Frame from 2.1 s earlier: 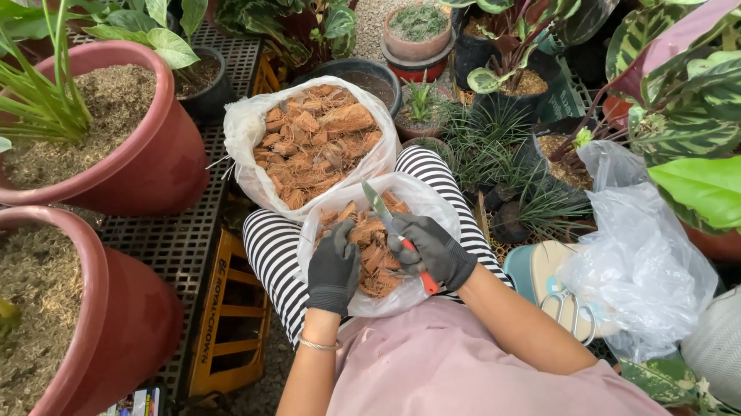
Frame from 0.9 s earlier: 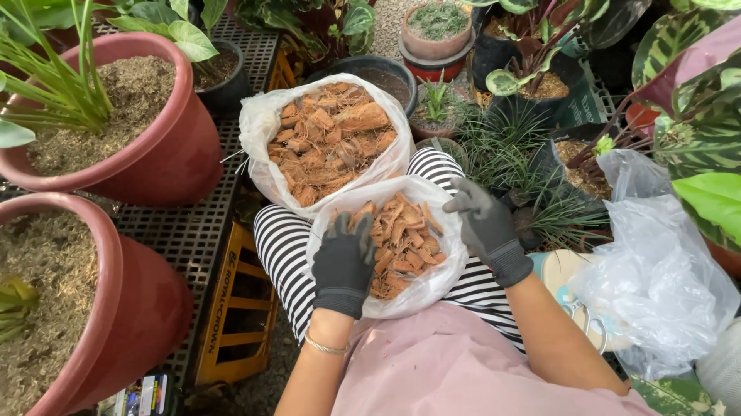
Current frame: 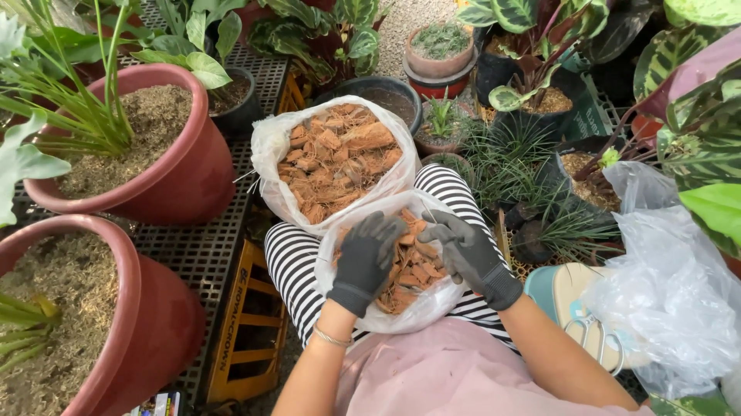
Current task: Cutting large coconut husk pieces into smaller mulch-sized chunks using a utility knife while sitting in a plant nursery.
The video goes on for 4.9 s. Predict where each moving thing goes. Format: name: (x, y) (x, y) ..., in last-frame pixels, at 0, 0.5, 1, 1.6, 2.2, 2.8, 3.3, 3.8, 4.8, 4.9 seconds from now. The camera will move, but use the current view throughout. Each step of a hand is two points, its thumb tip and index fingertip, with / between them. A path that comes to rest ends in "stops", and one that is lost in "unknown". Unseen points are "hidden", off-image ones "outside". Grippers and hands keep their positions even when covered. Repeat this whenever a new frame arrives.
utility knife with orange handle: (440, 229) (456, 212) (494, 213) (491, 208) (490, 207) (481, 203) (463, 203) (420, 203) (305, 201) (365, 178)
coconut husk chunk: hidden hidden hidden hidden hidden (320, 121) (332, 131) hidden hidden (374, 224)
left hand: (391, 246)/(402, 224) (394, 231)/(395, 215) (330, 139)/(330, 114) (315, 156)/(334, 144) (346, 138)/(352, 109) (333, 152)/(329, 135) (336, 135)/(331, 112) (331, 161)/(319, 133) (376, 248)/(383, 241) (363, 239)/(370, 209)
right hand: (436, 224)/(421, 220) (449, 232)/(459, 197) (474, 215)/(487, 189) (476, 214)/(483, 189) (472, 219)/(484, 193) (464, 218)/(471, 188) (464, 212)/(457, 185) (403, 247)/(392, 208) (364, 235)/(345, 216) (407, 208)/(367, 174)

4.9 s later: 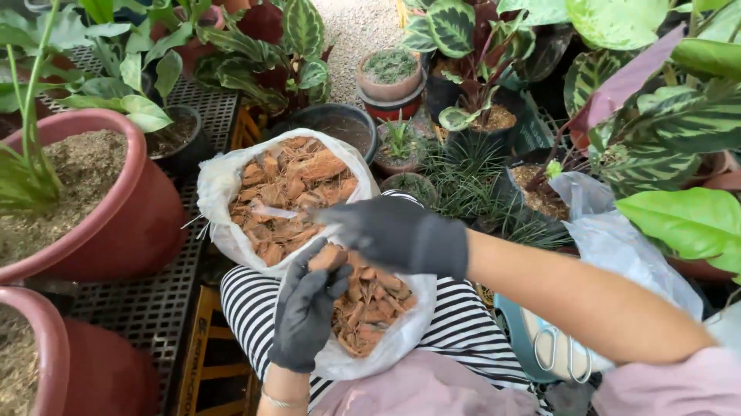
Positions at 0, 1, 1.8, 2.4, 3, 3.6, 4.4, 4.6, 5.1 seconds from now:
utility knife with orange handle: (307, 217) (384, 254) (373, 267) (364, 286) stops
coconut husk chunk: (328, 258) (325, 274) (334, 263) (331, 269) (337, 270) (336, 270) (343, 278) stops
left hand: (318, 275)/(323, 243) (340, 273)/(316, 249) (338, 269)/(325, 247) (330, 277)/(321, 252) (332, 270)/(333, 251) (329, 264)/(331, 253) (336, 258)/(342, 268) stops
right hand: (353, 242)/(309, 212) (366, 271)/(362, 249) (380, 273)/(365, 254) (359, 293)/(350, 266) (359, 295)/(351, 268) stops

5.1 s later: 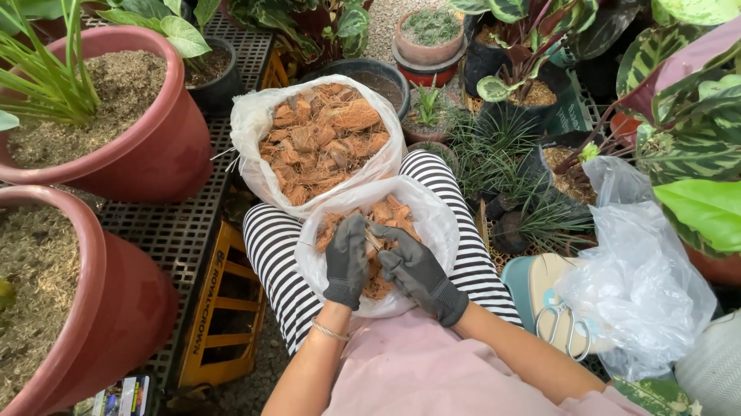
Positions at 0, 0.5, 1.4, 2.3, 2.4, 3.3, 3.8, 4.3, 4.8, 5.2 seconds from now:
utility knife with orange handle: (389, 250) (389, 251) (404, 267) (398, 255) (397, 257) (394, 256) (392, 257) (391, 258) (388, 256) (383, 249)
coconut husk chunk: (370, 240) (365, 239) (372, 244) (355, 231) (354, 230) (360, 229) (366, 237) stops
left hand: (364, 221)/(368, 228) (360, 229)/(362, 220) (368, 237)/(363, 224) (347, 216)/(355, 205) (341, 210)/(357, 207) (346, 229)/(353, 203) (361, 233)/(367, 214) (359, 214)/(363, 207) (354, 209)/(366, 216) (361, 226)/(357, 215)
right hand: (382, 252)/(374, 234) (385, 245)/(375, 234) (394, 238)/(383, 232) (396, 241)/(387, 231) (397, 242)/(386, 232) (384, 250)/(375, 226) stops

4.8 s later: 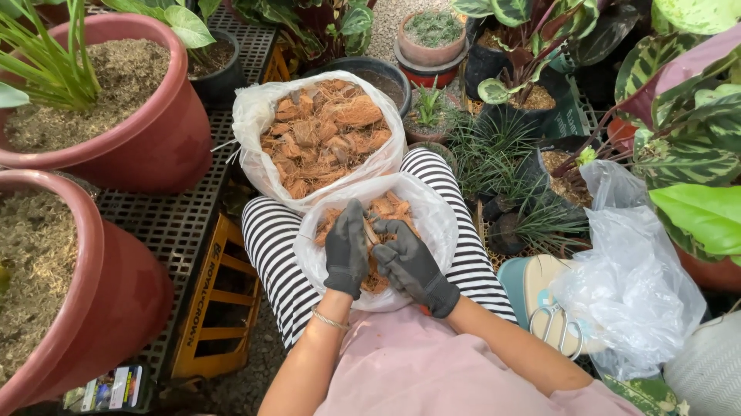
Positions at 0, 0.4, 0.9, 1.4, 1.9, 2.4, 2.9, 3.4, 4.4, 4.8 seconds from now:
utility knife with orange handle: (388, 252) (383, 245) (401, 256) (404, 250) (406, 249) (390, 243) (389, 243) (390, 245) (390, 245) (388, 239)
left hand: (356, 205)/(367, 212) (362, 222)/(358, 211) (360, 214)/(365, 211) (354, 215)/(366, 206) (348, 209)/(360, 209) (353, 195)/(360, 207) (346, 208)/(371, 207) (364, 206)/(365, 202) (364, 203)/(381, 210) (357, 207)/(369, 215)
right hand: (380, 246)/(377, 230) (383, 248)/(377, 225) (395, 232)/(385, 243) (404, 222)/(397, 227) (400, 228)/(397, 213) (387, 240)/(376, 220) (383, 244)/(373, 220) (384, 244)/(379, 219) (382, 242)/(376, 222) (378, 246)/(377, 215)

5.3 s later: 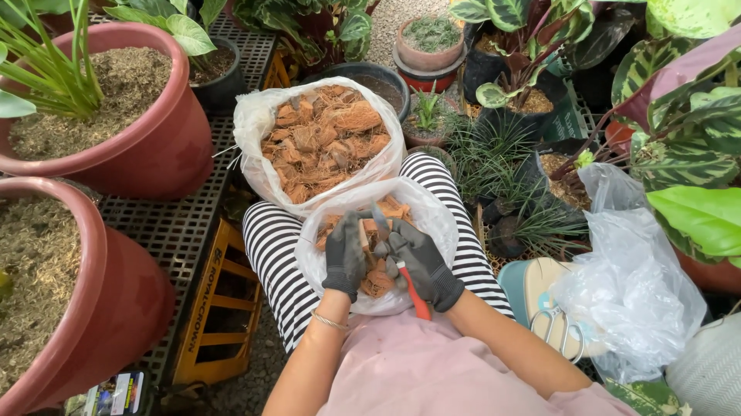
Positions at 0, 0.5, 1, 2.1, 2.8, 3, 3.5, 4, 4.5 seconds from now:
utility knife with orange handle: (398, 259) (406, 253) (394, 245) (390, 247) (388, 248) (386, 248) (393, 263) (399, 262) (403, 263)
coconut husk chunk: (364, 236) (348, 229) (360, 228) (369, 233) (371, 235) (371, 235) (376, 236) (364, 243) (346, 234)
left hand: (352, 214)/(369, 220) (333, 210)/(343, 206) (348, 210)/(361, 201) (358, 214)/(369, 202) (355, 205)/(376, 209) (353, 208)/(376, 215) (371, 218)/(373, 220) (363, 226)/(363, 213) (340, 218)/(345, 200)
right hand: (395, 234)/(385, 224) (404, 230)/(396, 226) (388, 242)/(378, 222) (382, 248)/(377, 222) (384, 247)/(377, 231) (382, 245)/(377, 226) (385, 240)/(378, 221) (392, 233)/(382, 217) (396, 234)/(383, 220)

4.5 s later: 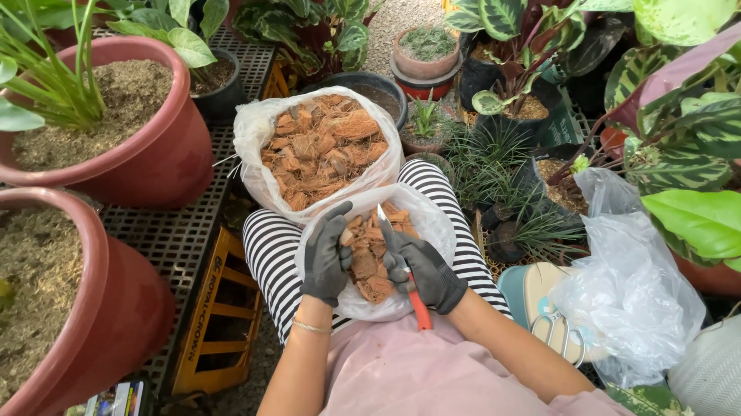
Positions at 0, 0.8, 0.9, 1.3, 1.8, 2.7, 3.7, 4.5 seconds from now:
utility knife with orange handle: (403, 266) (391, 250) (391, 251) (390, 253) (390, 254) (389, 261) (388, 254) (413, 259)
coconut husk chunk: (346, 237) (363, 232) (362, 229) (370, 239) (372, 239) (373, 241) (361, 227) (336, 228)
left hand: (340, 222)/(344, 204) (353, 217)/(367, 208) (352, 211)/(365, 203) (360, 218)/(362, 207) (361, 218)/(370, 211) (361, 209)/(377, 216) (373, 228)/(365, 225) (340, 232)/(337, 217)
right hand: (396, 237)/(382, 223) (384, 249)/(376, 226) (385, 249)/(375, 225) (384, 249)/(378, 229) (384, 248)/(377, 230) (382, 249)/(375, 230) (386, 240)/(379, 226) (404, 229)/(397, 223)

